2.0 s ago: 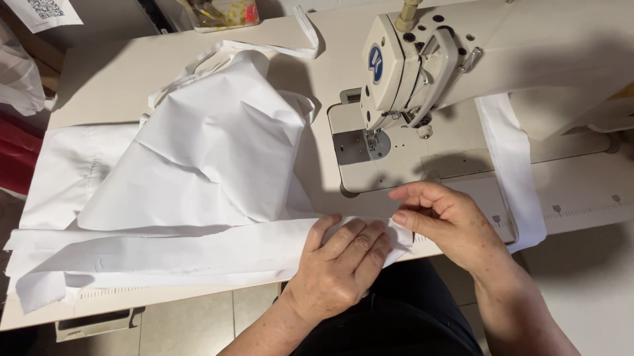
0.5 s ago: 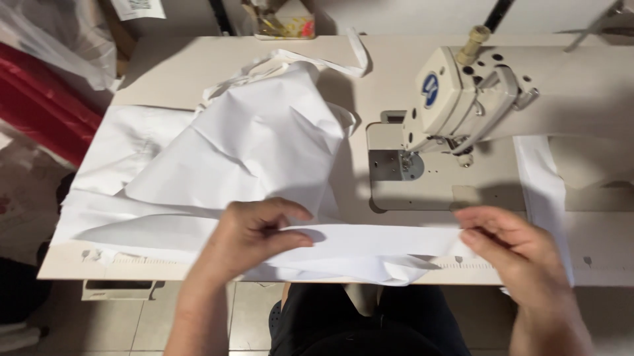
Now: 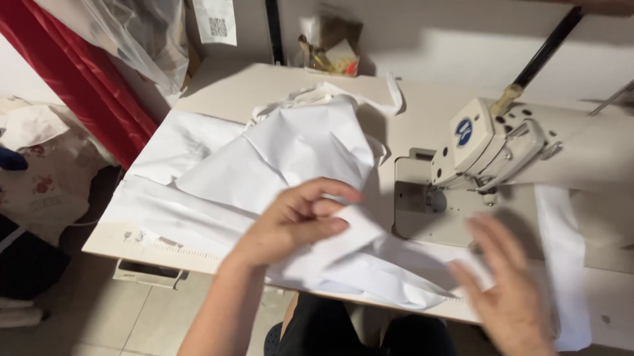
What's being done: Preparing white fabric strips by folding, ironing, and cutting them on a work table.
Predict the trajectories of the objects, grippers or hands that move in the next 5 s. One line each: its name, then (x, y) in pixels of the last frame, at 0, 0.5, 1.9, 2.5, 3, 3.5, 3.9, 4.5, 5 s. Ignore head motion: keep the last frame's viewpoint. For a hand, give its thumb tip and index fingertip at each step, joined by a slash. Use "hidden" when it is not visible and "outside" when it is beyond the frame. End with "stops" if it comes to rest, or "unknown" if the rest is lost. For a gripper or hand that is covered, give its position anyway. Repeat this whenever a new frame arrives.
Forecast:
white fabric strip: (342, 240) (435, 230) (37, 175) outside outside hidden outside outside outside
left hand: (344, 227)/(358, 203) (428, 244)/(407, 170) outside/(26, 171) unknown
right hand: (457, 268)/(469, 222) (480, 203)/(472, 180) (45, 210)/(59, 198) outside outside outside outside outside outside

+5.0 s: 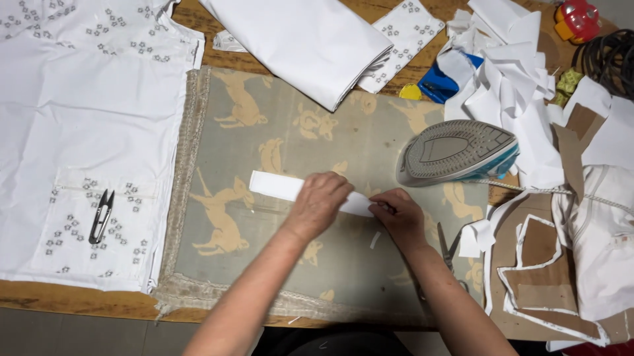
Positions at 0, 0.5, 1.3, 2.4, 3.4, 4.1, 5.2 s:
white fabric strip: (295, 190) (302, 191) (300, 190) (293, 188) (311, 200) (298, 194) (301, 197)
teal and white iron: (458, 153) (458, 153) (446, 154) (413, 203) (380, 199) (355, 194) (352, 193)
left hand: (341, 195)/(351, 189) (356, 199)/(355, 199) (344, 200)/(354, 206) (340, 196)/(341, 200) (299, 196)/(302, 196) (270, 189)/(267, 180) (258, 182)/(256, 178)
right hand: (370, 206)/(373, 197) (376, 209)/(372, 206) (460, 182)/(476, 153) (405, 215)/(399, 184) (367, 209)/(368, 181) (340, 205)/(341, 177) (338, 203)/(340, 175)

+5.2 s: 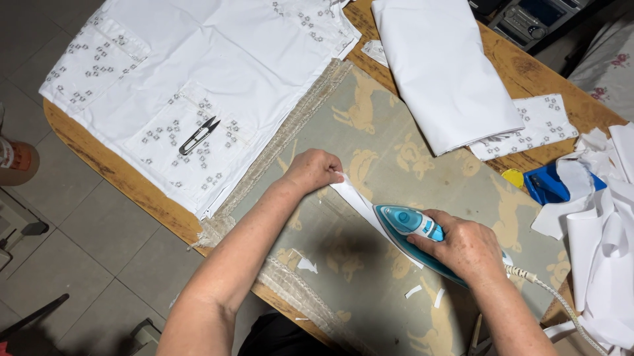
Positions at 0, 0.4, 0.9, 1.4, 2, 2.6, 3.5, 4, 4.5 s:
white fabric strip: (369, 214) (366, 211) (363, 211) (362, 211) (376, 219) (376, 219) (376, 219) (376, 219) (381, 240)
teal and white iron: (426, 237) (418, 228) (403, 214) (388, 201) (381, 197) (378, 197) (536, 225) (560, 270) (560, 270)
left hand: (341, 179)/(340, 175) (338, 175)/(338, 173) (333, 172)/(336, 171) (332, 171)/(336, 171) (326, 165)/(334, 158) (360, 239)/(354, 226) (390, 252)/(382, 239) (391, 260)/(388, 247) (393, 269)/(405, 266)
right hand: (417, 240)/(428, 215) (407, 232)/(419, 208) (390, 216)/(403, 195) (375, 201)/(391, 182) (366, 198)/(380, 177) (364, 195)/(378, 174) (532, 234)/(570, 216) (542, 294)/(570, 294) (413, 277)/(410, 280)

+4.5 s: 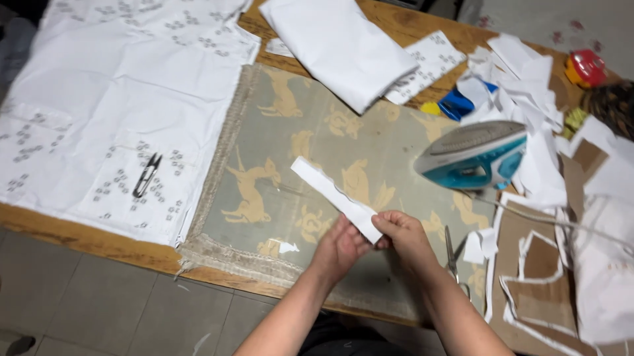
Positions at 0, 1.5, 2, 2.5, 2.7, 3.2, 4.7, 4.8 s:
white fabric strip: (338, 199) (406, 244) (427, 259) (427, 256) (428, 256) (432, 249) (454, 264) (454, 265)
metal scissors: (453, 265) (450, 297) (458, 354) (456, 338) (453, 332) (453, 325) (462, 320) (463, 318)
left hand: (351, 214)/(362, 209) (418, 256)/(411, 224) (441, 278)/(438, 237) (446, 282)/(442, 243) (445, 280)/(442, 245) (453, 285)/(449, 238) (469, 309)/(475, 262) (464, 309)/(464, 291)
right hand: (374, 217)/(375, 222) (448, 329)/(447, 309) outside/(430, 315) outside/(427, 328) outside/(429, 333) outside/(431, 334) outside/(435, 324) outside/(436, 324)

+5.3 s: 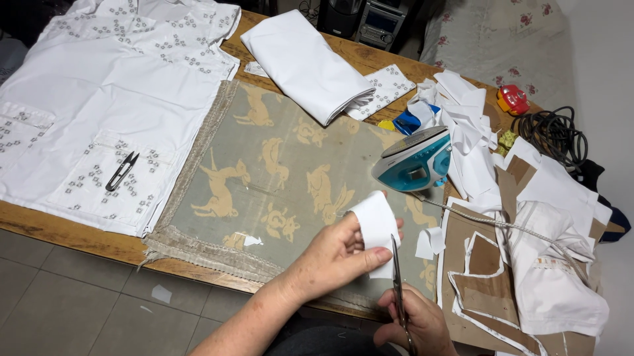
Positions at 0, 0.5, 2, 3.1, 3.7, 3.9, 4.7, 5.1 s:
white fabric strip: (376, 225) (373, 224) (371, 222) (384, 241) (389, 244) (388, 244) (390, 219) (406, 224)
left hand: (384, 251)/(390, 215) (377, 236)/(383, 200) (371, 231)/(378, 210) (382, 251)/(384, 242) (387, 260)/(373, 259) (391, 260)/(397, 240) (391, 235)/(408, 217) (398, 244)/(414, 229)
right hand: (370, 338)/(382, 305) (370, 346)/(377, 301) (373, 345)/(377, 305) (375, 343)/(393, 316) (377, 340)/(394, 316) (376, 341)/(390, 310) (372, 334)/(382, 294) (374, 331)/(383, 289)

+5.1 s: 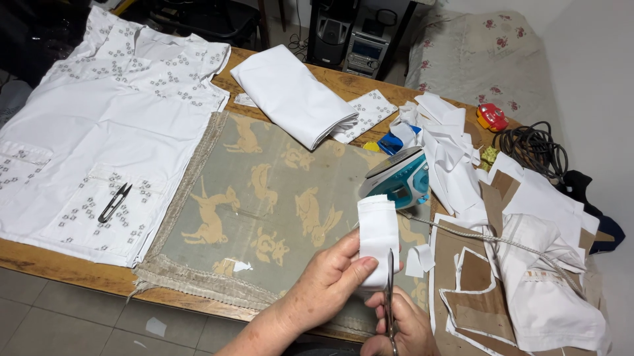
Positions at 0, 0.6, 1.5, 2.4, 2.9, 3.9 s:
white fabric strip: (379, 240) (371, 230) (388, 242) (387, 236) (383, 243) (400, 254)
left hand: (372, 260)/(388, 245) (369, 240)/(385, 224) (381, 252)/(394, 241) (391, 238)/(382, 239) (381, 236)/(380, 246) (398, 246)/(390, 262)
right hand: (361, 351)/(370, 307) (358, 347)/(372, 311) (366, 345)/(375, 303) (361, 333)/(376, 303) (357, 333)/(371, 298) (361, 325)/(379, 304)

